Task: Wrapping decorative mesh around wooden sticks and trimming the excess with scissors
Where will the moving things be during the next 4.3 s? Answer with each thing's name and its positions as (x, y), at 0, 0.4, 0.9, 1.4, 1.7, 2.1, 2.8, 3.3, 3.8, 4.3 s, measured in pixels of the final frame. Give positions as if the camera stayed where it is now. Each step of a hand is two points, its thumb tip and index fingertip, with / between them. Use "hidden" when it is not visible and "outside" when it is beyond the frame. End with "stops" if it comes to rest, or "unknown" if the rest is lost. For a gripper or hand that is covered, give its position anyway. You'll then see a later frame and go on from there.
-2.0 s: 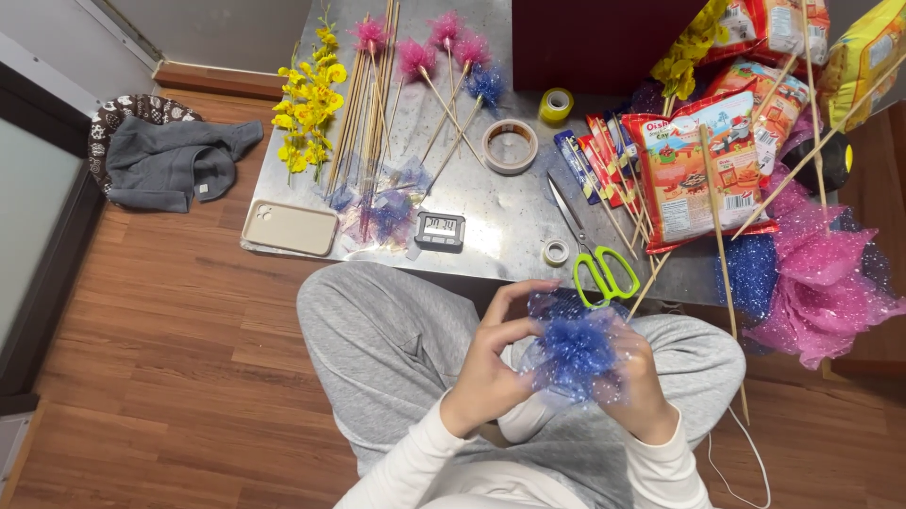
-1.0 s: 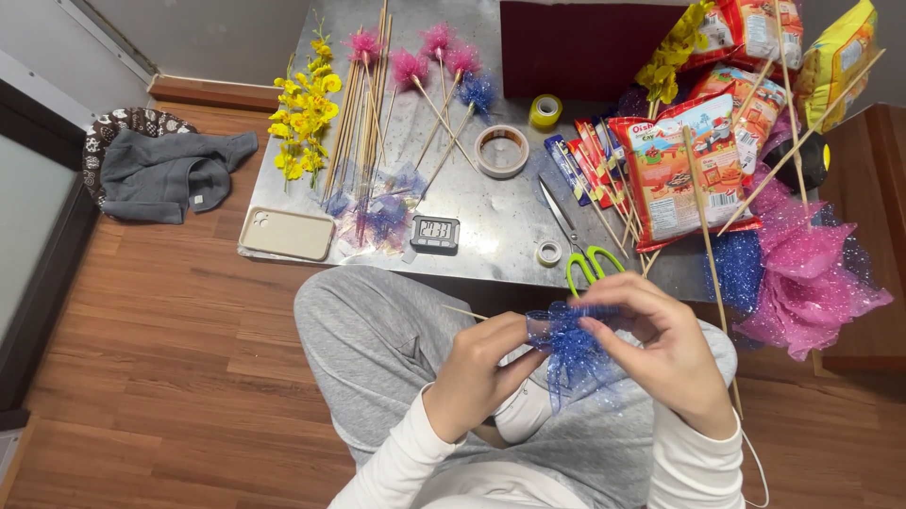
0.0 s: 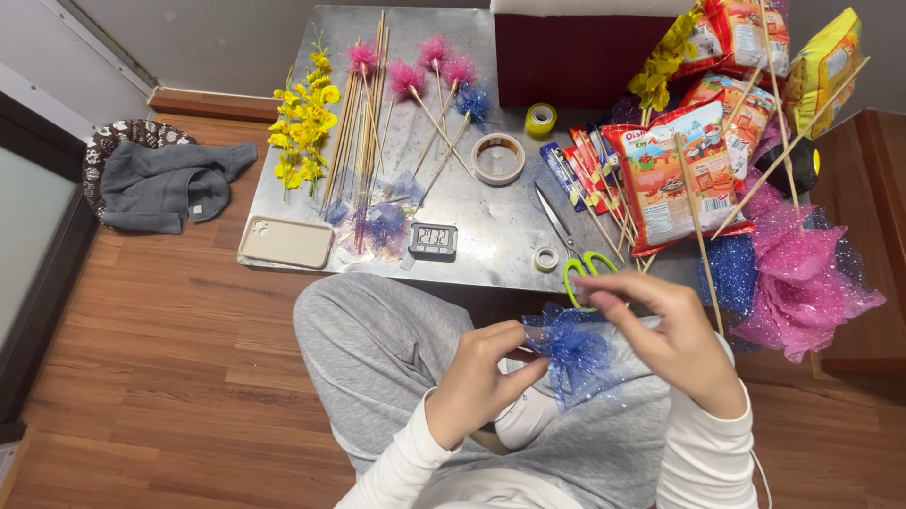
blue glitter mesh flower on a wooden stick: (569, 348) (573, 352) (578, 354) (585, 364) (577, 341) (571, 304) (574, 298) (565, 290) stops
left hand: (542, 368)/(549, 345) (546, 373)/(551, 345) (559, 377)/(562, 349) (560, 385)/(561, 368) (558, 363)/(554, 349) (548, 339)/(544, 319) (560, 324)/(557, 307) (556, 319)/(548, 302) (556, 313)/(547, 294) (552, 311)/(543, 294)
right hand: (594, 306)/(578, 281) (659, 319)/(672, 258) (598, 332)/(576, 307) (590, 338)/(573, 327) (599, 334)/(581, 306) (569, 335)/(581, 282) (583, 337)/(589, 247) (577, 330)/(575, 264) (589, 321)/(599, 312) (593, 316)/(589, 305)

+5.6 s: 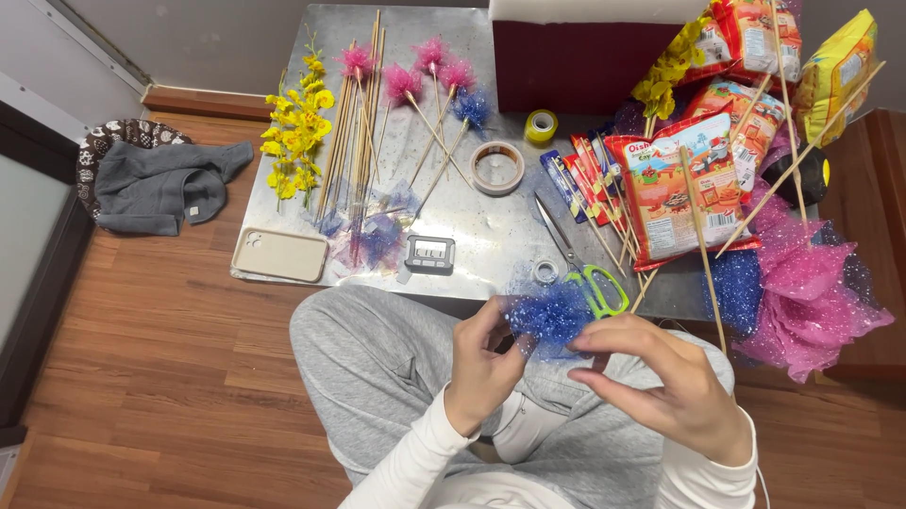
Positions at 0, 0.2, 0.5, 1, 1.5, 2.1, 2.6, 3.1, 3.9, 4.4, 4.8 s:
blue glitter mesh flower on a wooden stick: (549, 320) (552, 325) (552, 328) (545, 326) (547, 336) (563, 340) (565, 337) (569, 338) (558, 340) stops
left hand: (533, 343)/(536, 312) (536, 344)/(539, 317) (532, 345)/(541, 310) (526, 345)/(537, 308) (545, 339)/(543, 305) (555, 339)/(548, 309) (554, 341)/(542, 311) (572, 352)/(550, 299) (543, 298)/(561, 291) (529, 295)/(557, 288) (548, 308)/(546, 282)
right hand: (578, 386)/(586, 346) (587, 387)/(581, 344) (602, 395)/(595, 377) (607, 400)/(598, 385) (613, 374)/(616, 332) (617, 321)/(620, 276) (607, 315)/(615, 262) (597, 309)/(598, 266) (562, 322)/(569, 297) (564, 317)/(579, 306) (558, 316)/(559, 301)

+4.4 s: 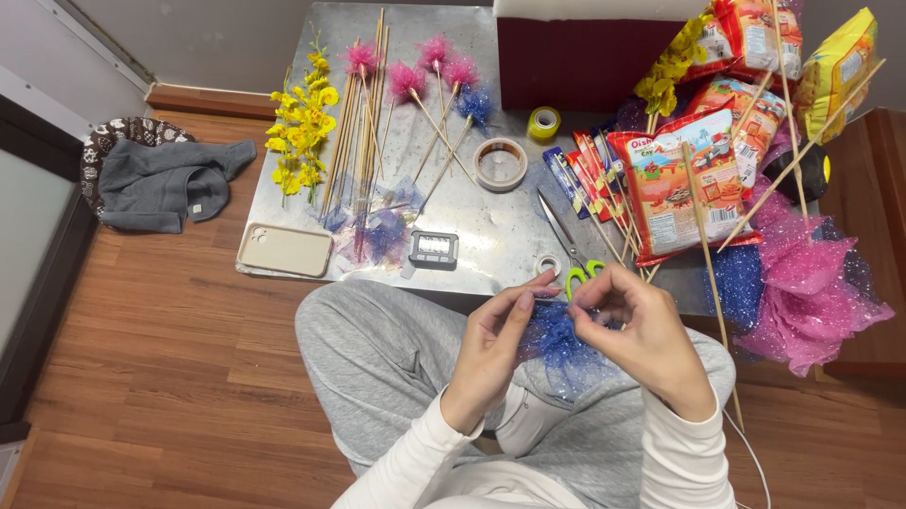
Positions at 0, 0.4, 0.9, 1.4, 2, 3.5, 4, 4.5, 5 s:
blue glitter mesh flower on a wooden stick: (561, 341) (559, 340) (556, 339) (555, 333) (556, 334) (558, 341) (568, 339) (573, 331) (569, 313)
left hand: (533, 296)/(561, 288) (552, 309)/(550, 283) (531, 300)/(539, 295) (537, 304)/(528, 309) (536, 307)/(525, 313) (530, 299)/(552, 291) (520, 341)/(544, 298) (553, 351)/(548, 298) (556, 342)/(531, 271)
right hand: (567, 318)/(583, 307) (561, 317)/(563, 302) (555, 320)/(552, 290) (559, 304)/(560, 287) (551, 317)/(551, 291) (559, 316)/(556, 276) (565, 305)/(565, 263) (618, 271)/(629, 238) (568, 382)/(629, 344)

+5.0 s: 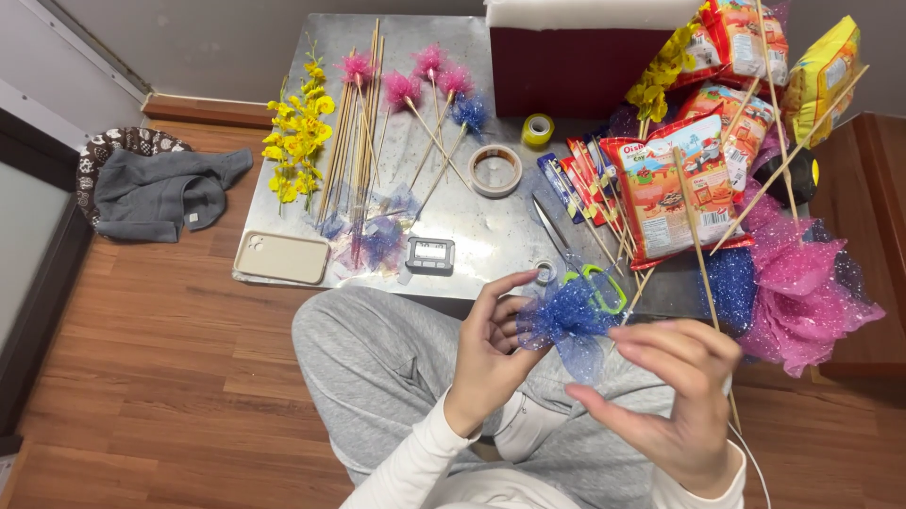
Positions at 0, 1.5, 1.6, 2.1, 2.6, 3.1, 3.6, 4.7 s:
blue glitter mesh flower on a wooden stick: (569, 317) (568, 357) (568, 355) (566, 357) (571, 360) (573, 352) (567, 337) (553, 327)
left hand: (556, 346)/(531, 275) (543, 362)/(560, 305) (545, 359)/(559, 302) (544, 361)/(565, 301) (545, 364)/(561, 301) (550, 367)/(557, 300) (549, 355)/(553, 293) (567, 337)/(541, 257)
right hand: (569, 385)/(628, 346) (580, 317)/(584, 302) (581, 318)/(584, 299) (588, 330)/(585, 274) (581, 330)/(592, 319) (639, 303)/(655, 261) (609, 341)/(601, 297) (600, 341)/(601, 287)

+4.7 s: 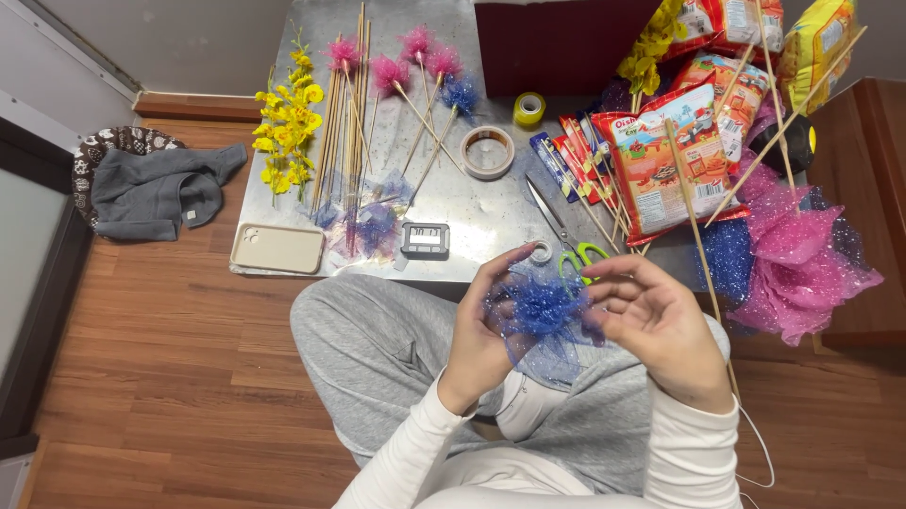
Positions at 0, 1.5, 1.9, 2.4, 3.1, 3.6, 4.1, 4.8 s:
blue glitter mesh flower on a wooden stick: (542, 308) (542, 295) (545, 300) (544, 307) (562, 330) (559, 331) (543, 327) (537, 323)
left hand: (556, 317)/(527, 238) (549, 310)/(513, 246) (550, 315)/(518, 253) (555, 311)/(525, 252) (554, 333)/(546, 259) (559, 331)/(544, 260) (557, 347)/(544, 256) (557, 345)/(538, 247)
right hand: (590, 321)/(590, 266) (579, 324)/(599, 261) (585, 311)/(600, 256) (597, 291)/(606, 264) (586, 299)/(592, 264) (592, 310)/(587, 264) (577, 309)/(608, 293) (590, 314)/(577, 311)

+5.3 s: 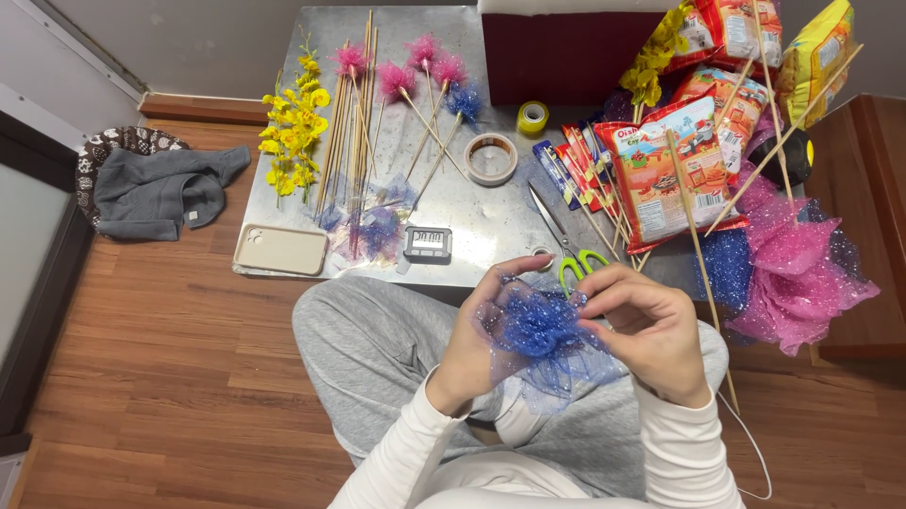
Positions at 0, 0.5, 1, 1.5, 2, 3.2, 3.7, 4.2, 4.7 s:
blue glitter mesh flower on a wooden stick: (539, 325) (539, 319) (542, 311) (546, 311) (566, 333) (572, 328) (554, 305) (547, 301) (539, 299)
left hand: (559, 347)/(544, 259) (551, 336)/(531, 252) (548, 329)/(517, 249) (552, 325)/(515, 250) (563, 332)/(544, 261) (566, 346)/(569, 295) (557, 319)/(551, 281) (547, 310)/(533, 281) (554, 311)/(526, 287)
right hand: (575, 326)/(582, 313) (583, 331)/(589, 310) (597, 340)/(596, 294) (593, 341)/(596, 292) (596, 303)/(601, 267) (598, 292)/(598, 284) (628, 354)/(631, 347) (570, 347)/(588, 300) (571, 346)/(570, 307)

